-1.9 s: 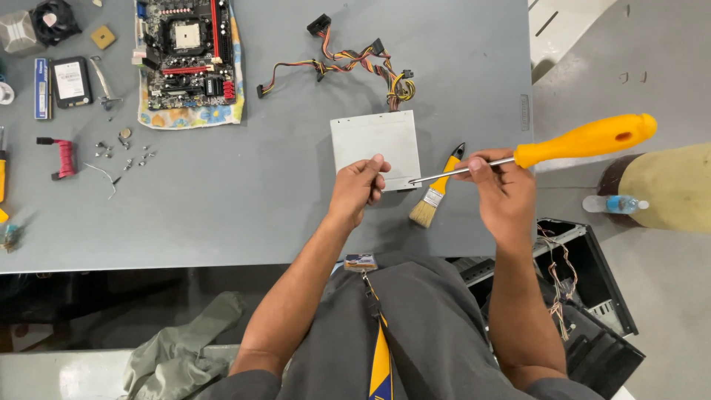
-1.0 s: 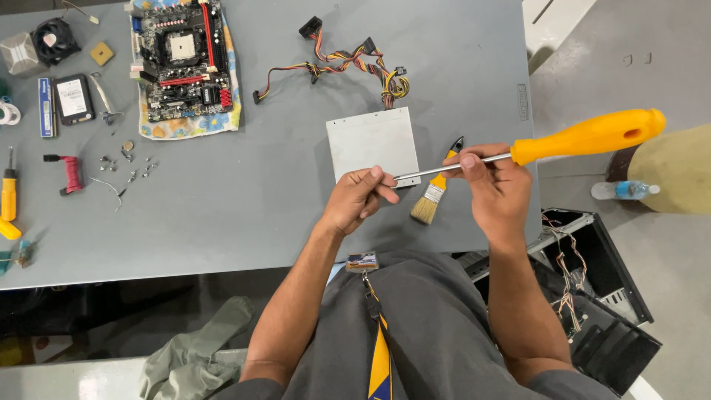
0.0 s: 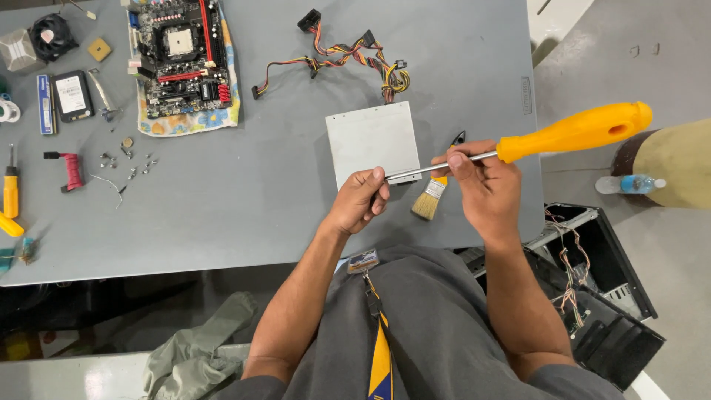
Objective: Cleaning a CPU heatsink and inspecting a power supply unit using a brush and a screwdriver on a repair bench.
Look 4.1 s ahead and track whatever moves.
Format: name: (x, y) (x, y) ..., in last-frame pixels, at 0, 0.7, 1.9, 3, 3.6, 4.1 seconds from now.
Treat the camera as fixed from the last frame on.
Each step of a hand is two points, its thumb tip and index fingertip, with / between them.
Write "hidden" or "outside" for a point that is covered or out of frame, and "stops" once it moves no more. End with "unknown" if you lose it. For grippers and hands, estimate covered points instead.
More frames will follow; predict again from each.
large yellow-handled screwdriver: (528, 146) (528, 140) (458, 154) (449, 147) (441, 147) (453, 153)
left hand: (379, 165)/(387, 194) (385, 168)/(392, 197) (414, 177)/(415, 167) (425, 182)/(426, 172) (416, 179)/(427, 171) (422, 184)/(423, 172)
right hand: (457, 155)/(450, 158) (454, 155)/(454, 162) (423, 161)/(444, 176) (428, 165)/(447, 174) (421, 163)/(432, 176) (421, 165)/(449, 180)

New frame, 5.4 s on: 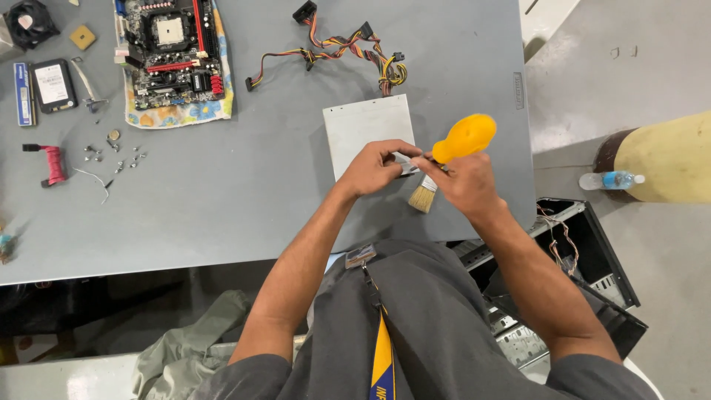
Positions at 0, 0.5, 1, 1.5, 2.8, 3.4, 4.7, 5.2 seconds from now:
large yellow-handled screwdriver: (455, 144) (444, 150) (486, 130) (487, 123) (497, 96) (493, 89) (391, 125) (358, 140)
small metal screw: hidden hidden hidden hidden (365, 153) (366, 149) (341, 180) hidden
left hand: (395, 169)/(422, 154) (395, 170)/(420, 160) (378, 140)/(388, 120) (366, 162)/(366, 135) (360, 152)/(358, 118) (360, 152)/(366, 146) (322, 171)/(329, 160) (328, 184)/(334, 168)
right hand: (419, 161)/(430, 169) (417, 160)/(417, 162) (429, 155)/(433, 146) (407, 139)/(411, 137) (423, 115)/(421, 118) (416, 111)/(416, 115) (352, 159)/(348, 159) (333, 170)/(334, 167)

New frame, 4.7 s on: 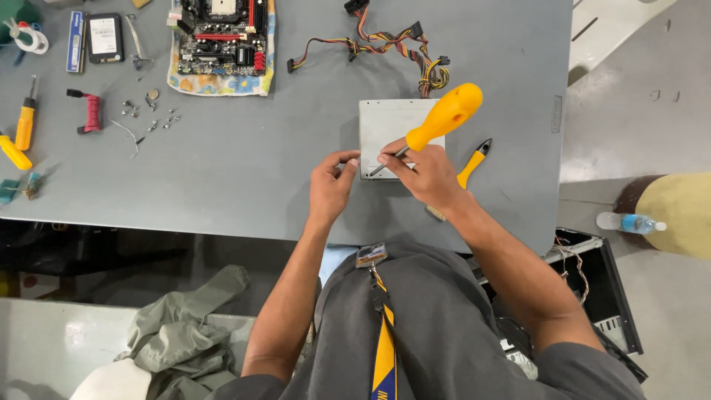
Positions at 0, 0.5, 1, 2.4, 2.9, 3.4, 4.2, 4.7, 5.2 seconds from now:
large yellow-handled screwdriver: (430, 128) (394, 138) (399, 133) (508, 94) (482, 113) (475, 122) (490, 59) (494, 55) (494, 54)
gray power supply unit with cables: (401, 139) (401, 139) (401, 139) (401, 139) (416, 134) (425, 130) (459, 125) stops
left hand: (351, 163)/(359, 154) (353, 177)/(363, 162) (337, 176)/(350, 156) (349, 176)/(354, 171) (366, 172)/(370, 164) (385, 159)/(389, 150) (440, 156)/(427, 127) (434, 133)/(420, 106) (439, 117)/(435, 81)
right hand: (385, 155)/(381, 154) (364, 163)/(365, 160) (363, 161)/(370, 158) (478, 130)/(468, 130) (457, 131)/(454, 140) (467, 144)/(457, 155) (444, 108)/(483, 76) (452, 110)/(488, 76) (453, 114)/(487, 83)

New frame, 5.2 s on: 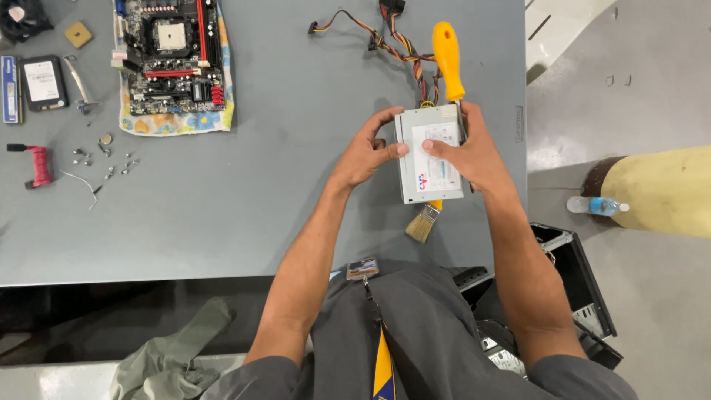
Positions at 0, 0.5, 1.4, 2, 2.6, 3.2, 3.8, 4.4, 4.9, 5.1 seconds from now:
large yellow-handled screwdriver: (453, 84) (451, 83) (454, 80) (439, 79) (480, 90) (497, 155) (499, 152) (458, 182) (452, 211) (469, 218)
gray power supply unit with cables: (431, 153) (429, 154) (432, 152) (435, 155) (412, 161) (378, 171) stops
left hand: (407, 146)/(399, 109) (409, 142)/(402, 112) (410, 112)/(418, 106) (401, 117)/(408, 111) (372, 122)/(374, 121) (328, 153)/(334, 165) (315, 179)/(320, 179) (420, 236)/(422, 221) (420, 238)/(422, 236) (405, 226)/(409, 230)
right hand: (420, 146)/(449, 110) (412, 146)/(447, 103) (426, 115)/(445, 104) (415, 133)/(436, 108) (480, 117)/(471, 117) (491, 174)/(494, 171) (497, 181)/(497, 178) (437, 217)/(443, 210) (429, 234)/(428, 232) (453, 243)/(443, 239)

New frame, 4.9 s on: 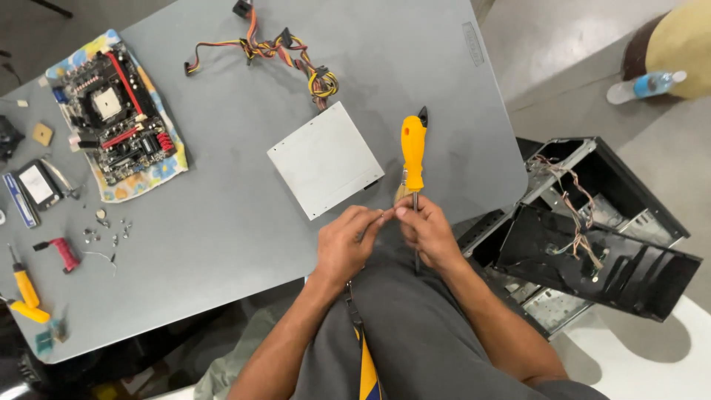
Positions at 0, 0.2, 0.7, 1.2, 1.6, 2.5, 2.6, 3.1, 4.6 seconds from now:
large yellow-handled screwdriver: (414, 176) (433, 178) (451, 161) (418, 192) (372, 158) (305, 199) (300, 205) (293, 216) (300, 209)
small metal screw: hidden hidden (328, 219) (307, 219) (296, 227) hidden hidden hidden hidden
left hand: (381, 219)/(383, 216) (365, 211)/(372, 213) (317, 216)/(327, 214) (303, 221)/(308, 214) (278, 222)/(276, 205) (295, 225)/(296, 209) (301, 229)/(300, 215) (302, 226)/(302, 222) (311, 222)/(312, 213)
right hand: (397, 209)/(397, 206) (423, 210)/(412, 210) (395, 185)/(393, 186) (360, 206)/(358, 204) (325, 201)/(328, 195) (292, 220)/(305, 217) (293, 223)/(307, 221) (278, 238)/(287, 235) (294, 225)/(304, 211)

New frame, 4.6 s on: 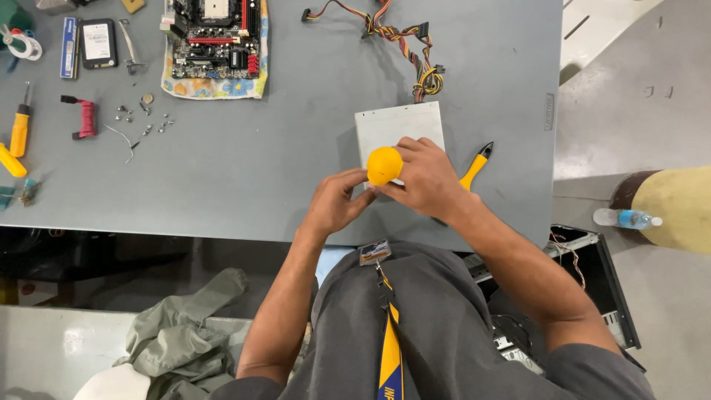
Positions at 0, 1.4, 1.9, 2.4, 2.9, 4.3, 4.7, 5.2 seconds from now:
large yellow-handled screwdriver: (383, 169) (361, 174) (410, 142) (418, 123) (455, 119) (530, 158) (522, 162) (447, 94)
small metal screw: hidden hidden hidden hidden hidden (381, 160) (380, 159) (366, 122)
left hand: (376, 188)/(382, 180) (324, 156)/(349, 131) (389, 178)/(387, 164) (363, 156)/(364, 149) (383, 171)/(386, 165) (376, 150)/(383, 165) (372, 152)/(382, 162) (349, 130)/(358, 136)
right hand: (371, 180)/(384, 172) (377, 179)/(374, 178) (394, 166)/(389, 178) (409, 140)/(395, 153) (443, 135)/(428, 140) (487, 154)/(459, 149) (473, 158)/(453, 143) (401, 106)/(389, 97)

